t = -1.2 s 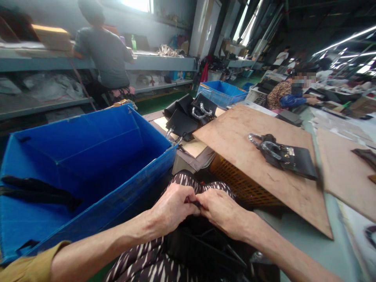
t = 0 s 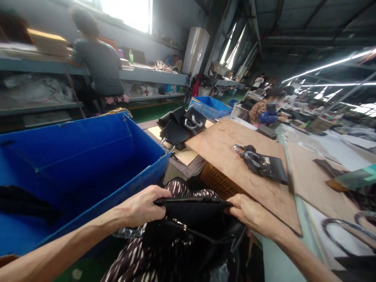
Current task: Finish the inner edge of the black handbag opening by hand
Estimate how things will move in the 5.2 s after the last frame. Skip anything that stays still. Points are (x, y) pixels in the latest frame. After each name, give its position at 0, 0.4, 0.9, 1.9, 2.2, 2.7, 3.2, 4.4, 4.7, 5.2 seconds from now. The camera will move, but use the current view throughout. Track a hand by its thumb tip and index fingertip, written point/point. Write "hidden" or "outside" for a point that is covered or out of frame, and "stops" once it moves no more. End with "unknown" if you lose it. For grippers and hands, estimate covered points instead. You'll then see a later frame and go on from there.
black handbag with plastic-wrapped handles: (194, 235) (188, 239) (188, 236) (179, 232) (182, 233) (184, 232) (184, 231) (183, 227) (180, 228) (176, 226)
left hand: (161, 212)/(166, 216) (163, 216)/(167, 216) (171, 218)/(173, 210) (174, 200)/(172, 210) (172, 203)/(174, 206) (173, 204)/(174, 210) (173, 205)/(172, 211) (180, 202)/(179, 206) (179, 204)/(175, 209) (180, 202)/(175, 207)
right hand: (232, 212)/(233, 221) (222, 214)/(222, 224) (218, 210)/(208, 188) (184, 205)/(184, 209) (190, 202)/(189, 205) (193, 199)/(187, 194) (192, 199)/(190, 200) (208, 203)/(199, 185) (206, 199)/(198, 198) (191, 197)/(187, 192)

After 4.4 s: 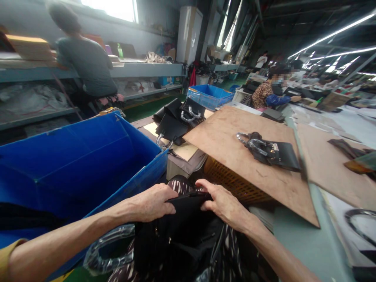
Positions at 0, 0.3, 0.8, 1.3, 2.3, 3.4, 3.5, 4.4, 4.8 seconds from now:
black handbag with plastic-wrapped handles: (176, 240) (172, 241) (166, 241) (166, 242) (165, 245) (165, 240) (165, 240) (165, 234) (163, 240)
left hand: (171, 210)/(171, 215) (169, 212)/(166, 218) (170, 210)/(165, 217) (170, 209)/(171, 205) (180, 204)/(176, 201) (176, 197)/(177, 200) (178, 199)/(182, 200) (175, 183)/(166, 196) (167, 187)/(158, 201)
right hand: (206, 206)/(196, 185) (203, 202)/(195, 201) (186, 202)/(181, 196) (183, 203)/(184, 196) (184, 197)/(182, 200) (189, 193)/(184, 198) (188, 193)/(182, 196) (189, 201)/(180, 179) (189, 195)/(184, 192)

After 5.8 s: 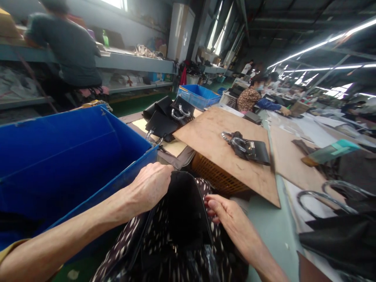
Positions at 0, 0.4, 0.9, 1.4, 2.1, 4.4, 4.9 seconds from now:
black handbag with plastic-wrapped handles: (177, 231) (180, 233) (180, 218) (181, 216) (163, 222) (177, 204) (178, 219)
left hand: (167, 179)/(166, 185) (167, 178)/(166, 183) (164, 177)/(163, 184) (168, 180)/(165, 189) (177, 174)/(180, 177) (146, 154)/(154, 161) (163, 190)/(173, 167)
right hand: (207, 199)/(201, 201) (206, 212)/(207, 228) (204, 209)/(204, 206) (189, 178)/(190, 183) (145, 266)/(139, 259) (209, 205)/(208, 201) unknown

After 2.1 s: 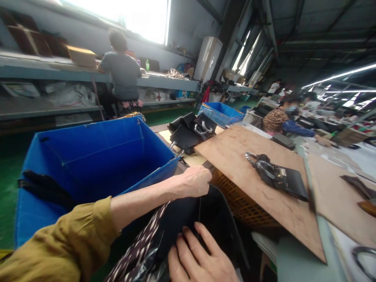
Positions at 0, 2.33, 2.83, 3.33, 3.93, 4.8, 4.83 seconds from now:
black handbag with plastic-wrapped handles: (191, 227) (198, 217) (202, 229) (206, 242) (200, 237) stops
left hand: (203, 186)/(205, 190) (175, 163)/(179, 170) (190, 198)/(199, 179) (188, 196)/(201, 195) (179, 208)/(194, 213) (184, 205)/(194, 211) (185, 205)/(194, 211)
right hand: (180, 258)/(172, 253) (232, 227)/(231, 223) unknown

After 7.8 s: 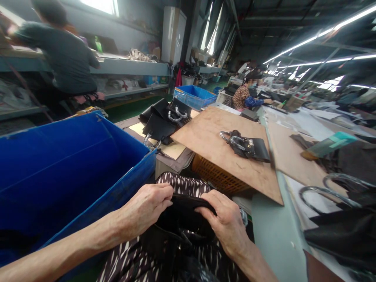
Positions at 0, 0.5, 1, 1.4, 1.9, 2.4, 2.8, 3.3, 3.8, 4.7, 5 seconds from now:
black handbag with plastic-wrapped handles: (181, 237) (182, 234) (180, 235) (182, 233) (180, 228) (181, 228) (181, 226) (180, 226) (181, 228) stops
left hand: (170, 201)/(166, 208) (169, 200)/(165, 204) (172, 200)/(166, 202) (173, 199)/(168, 201) (173, 193)/(169, 197) (175, 195)/(171, 198) (176, 192)/(172, 196) (174, 192)/(172, 194) (173, 191)/(176, 188) (177, 190)/(182, 186) (179, 192)/(183, 185)
right hand: (200, 207)/(199, 204) (201, 200)/(201, 206) (200, 199)/(199, 201) (203, 197)/(202, 205) (200, 190)/(204, 200) (199, 191)/(208, 200) (197, 190)/(199, 199) (197, 189)/(201, 198) (198, 192)/(199, 199) (221, 195)/(214, 200) (222, 202)/(215, 204)

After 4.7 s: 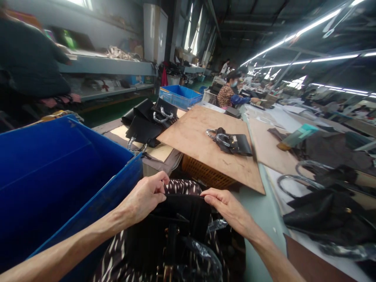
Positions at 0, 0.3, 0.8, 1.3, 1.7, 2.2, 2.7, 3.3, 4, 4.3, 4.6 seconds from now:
black handbag with plastic-wrapped handles: (169, 237) (170, 237) (170, 240) (162, 253) (196, 224) (192, 224) (152, 256) (158, 248) (163, 244) stops
left hand: (162, 197)/(167, 191) (163, 199)/(168, 190) (160, 201)/(167, 191) (159, 211)/(167, 202) (153, 184)/(150, 167) (145, 221)/(160, 177) (103, 244)/(129, 209) (143, 217)/(155, 212) (157, 202)/(161, 202) (159, 204)/(160, 208) (158, 203)/(159, 206)
right hand: (207, 196)/(201, 201) (208, 202)/(201, 205) (207, 204)/(198, 198) (171, 218)/(171, 222) (201, 179)/(204, 187) (210, 198)/(216, 201) (178, 225)/(185, 223) (186, 212)/(188, 215) (185, 210)/(187, 212) (185, 209)/(190, 208) (184, 208)/(190, 208)

